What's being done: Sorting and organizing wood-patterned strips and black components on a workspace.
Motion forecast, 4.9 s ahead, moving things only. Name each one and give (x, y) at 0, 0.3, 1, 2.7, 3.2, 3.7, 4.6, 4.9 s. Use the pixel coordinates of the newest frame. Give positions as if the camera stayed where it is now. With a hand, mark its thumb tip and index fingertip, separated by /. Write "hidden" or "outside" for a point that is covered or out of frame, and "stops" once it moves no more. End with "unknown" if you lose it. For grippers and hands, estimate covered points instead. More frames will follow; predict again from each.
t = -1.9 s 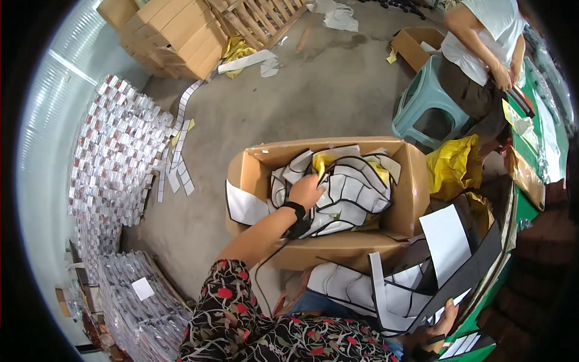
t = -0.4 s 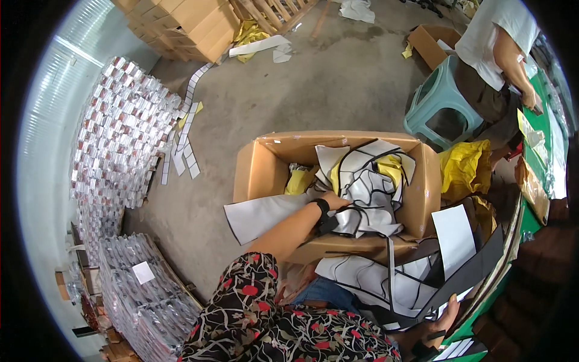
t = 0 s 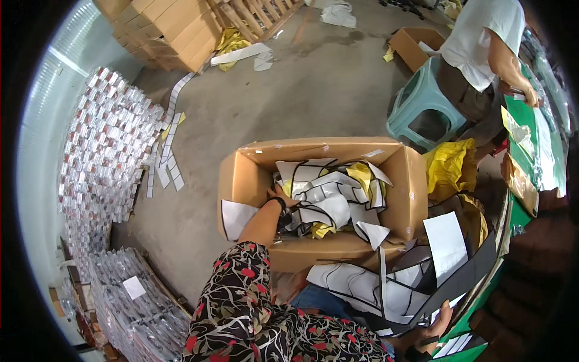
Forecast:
large open cardboard box: (324, 199) (325, 202) (326, 205) outside stops
bundle of black strips with white backing: (421, 290) (423, 290) (424, 283) (412, 307) (410, 309) (408, 283) (430, 283) (446, 277)
pile of white and yellow backing scraps: (333, 197) (337, 200) (368, 202) (342, 119) stops
left hand: (300, 202)/(274, 182) (307, 199)/(299, 201) (350, 209)/(340, 203) (376, 304)/(387, 289) (382, 313)/(386, 302) (345, 288)/(350, 280) (407, 299)/(405, 239) (411, 305)/(423, 258)
right hand: (447, 303)/(448, 295) (447, 303)/(448, 295) (451, 298)/(449, 290) (424, 310)/(446, 294) (448, 310)/(449, 297) (453, 293)/(448, 285) (436, 299)/(445, 283) (439, 310)/(455, 289)

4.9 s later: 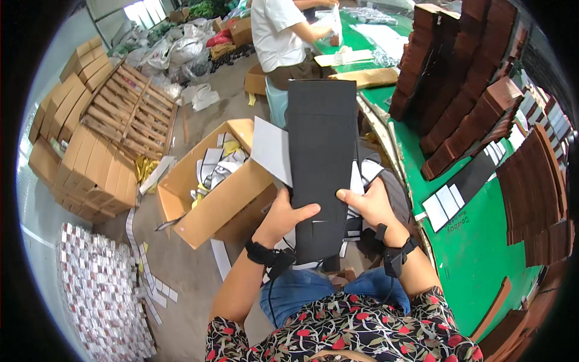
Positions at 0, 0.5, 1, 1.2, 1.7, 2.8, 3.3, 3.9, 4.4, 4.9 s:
bundle of black strips with white backing: (322, 172) (259, 170) (217, 204) (200, 207) (199, 225) (174, 243) (176, 262) (202, 255) (195, 248) (217, 183)
black foam pad strip: hidden hidden (353, 223) (353, 223) (353, 223) (347, 225) (327, 213) (276, 173) (292, 166) (263, 183)
left hand: (319, 209)/(308, 182) (264, 219)/(257, 190) (206, 242)/(212, 224) (189, 246)/(190, 229) (164, 220)/(174, 218) (159, 225)/(160, 230) (154, 236)/(159, 241) (182, 269)/(192, 263) (182, 267)/(191, 257) (222, 215)/(217, 200)
right hand: (340, 191)/(344, 171) (295, 199)/(288, 177) (233, 227)/(227, 213) (227, 236)/(220, 219) (330, 219)/(329, 215) (341, 230)/(354, 215) (338, 216)/(343, 214) (291, 180)/(280, 165) (296, 162)/(291, 153) (285, 198)/(280, 170)

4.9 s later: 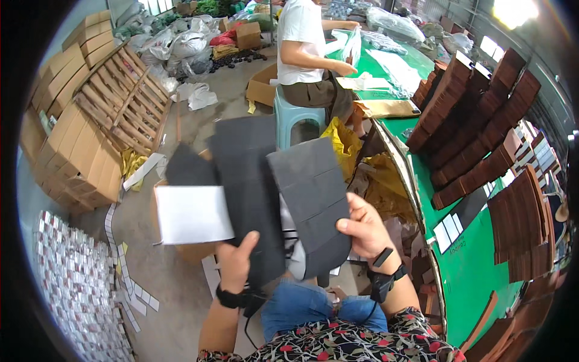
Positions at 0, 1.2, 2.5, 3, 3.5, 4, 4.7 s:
bundle of black strips with white backing: (246, 199) (308, 242) (294, 187) (283, 204) (280, 216) (280, 221) (270, 229)
black foam pad strip: (312, 206) (330, 257) (303, 192) (288, 203) (287, 214) (284, 219) (274, 226)
bunch of white backing strips with black grid edges: (367, 248) (367, 248) (367, 248) (367, 248) (359, 235) (358, 247) (353, 243)
left hand: (252, 236)/(243, 218) (322, 281)/(312, 257) (303, 209)/(296, 209) (286, 209)/(276, 213) (282, 216)/(269, 219) (278, 220)/(263, 222) (268, 226)/(249, 225)
right hand: (339, 223)/(330, 195) (342, 233)/(353, 196) (352, 264)/(357, 266) (378, 254)/(384, 246) (392, 235)/(398, 236) (356, 272)/(356, 273) (340, 258)/(340, 258)

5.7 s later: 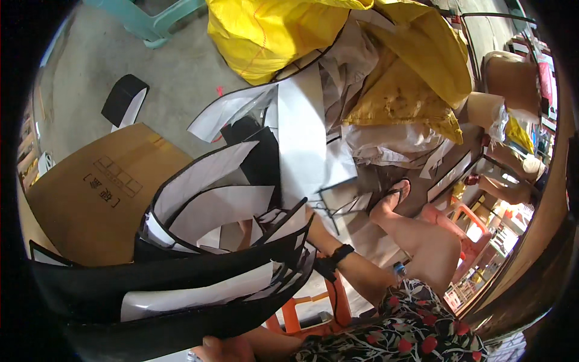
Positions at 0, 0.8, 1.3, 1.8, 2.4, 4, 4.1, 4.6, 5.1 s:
bundle of black strips with white backing: (185, 281) (166, 282) (171, 285) (174, 286) (177, 305) (167, 303) (167, 295) (168, 288) outside
black foam pad strip: (194, 326) (194, 323) (201, 318) (201, 316) (201, 339) (197, 337) (198, 332) (208, 303) outside
bunch of white backing strips with black grid edges: (312, 176) (305, 168) (311, 149) (306, 154) (312, 213) (267, 188) (271, 181) (320, 233) outside
left hand: (225, 336)/(208, 317) (203, 333)/(210, 316) (215, 341)/(213, 316) (223, 348)/(199, 313) (215, 352)/(203, 325) (203, 345)/(192, 321) (206, 343)/(195, 317) (234, 342)/(211, 319) outside
right hand: (296, 215)/(296, 210) (320, 158)/(317, 136) (334, 165)/(327, 158) (338, 169)/(328, 162) (340, 225)/(338, 220) (268, 180)/(269, 162) (275, 176)/(275, 163) (335, 238)/(333, 220) (484, 340)/(497, 321)

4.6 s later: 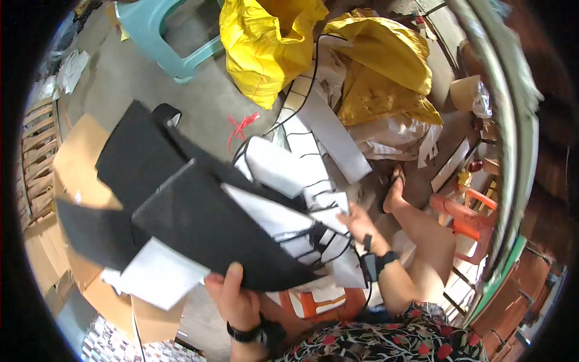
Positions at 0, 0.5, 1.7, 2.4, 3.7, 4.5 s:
bundle of black strips with white backing: (194, 213) outside outside outside outside outside
black foam pad strip: (222, 231) outside outside outside outside outside
bunch of white backing strips with black grid edges: (326, 213) (417, 244) hidden (162, 224) (129, 213) (125, 214)
left hand: (234, 267)/(221, 254) outside outside outside outside outside
right hand: (338, 215)/(336, 201) (483, 255)/(482, 221) unknown

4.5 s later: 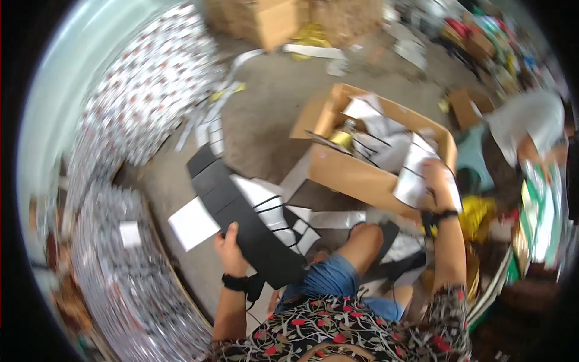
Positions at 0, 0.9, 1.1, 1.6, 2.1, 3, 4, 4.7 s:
bundle of black strips with white backing: (249, 222) (305, 190) (307, 191) (298, 172) (314, 178) (346, 208) (450, 317) (466, 327)
black foam pad strip: (246, 226) (301, 212) (300, 209) (290, 197) (308, 197) (318, 228) hidden hidden
bunch of white backing strips with black grid edges: (416, 167) (419, 180) stops
pair of black foam strips: (398, 258) (398, 258) (393, 258) (396, 253) (393, 265) (416, 292) (426, 309) (455, 329)
left hand: (232, 226)/(229, 219) (299, 224)/(285, 218) (301, 222)/(284, 214) (303, 214)/(271, 206) (315, 212)/(293, 202) (308, 239)/(316, 216) (409, 282)/(415, 262) (440, 328)/(449, 305)
right hand: (432, 165)/(431, 163) (392, 269)/(398, 270) (369, 264)/(378, 265) (375, 255)/(379, 258) (377, 272)/(380, 278) (385, 291)/(401, 285) outside (425, 359)/(436, 355)

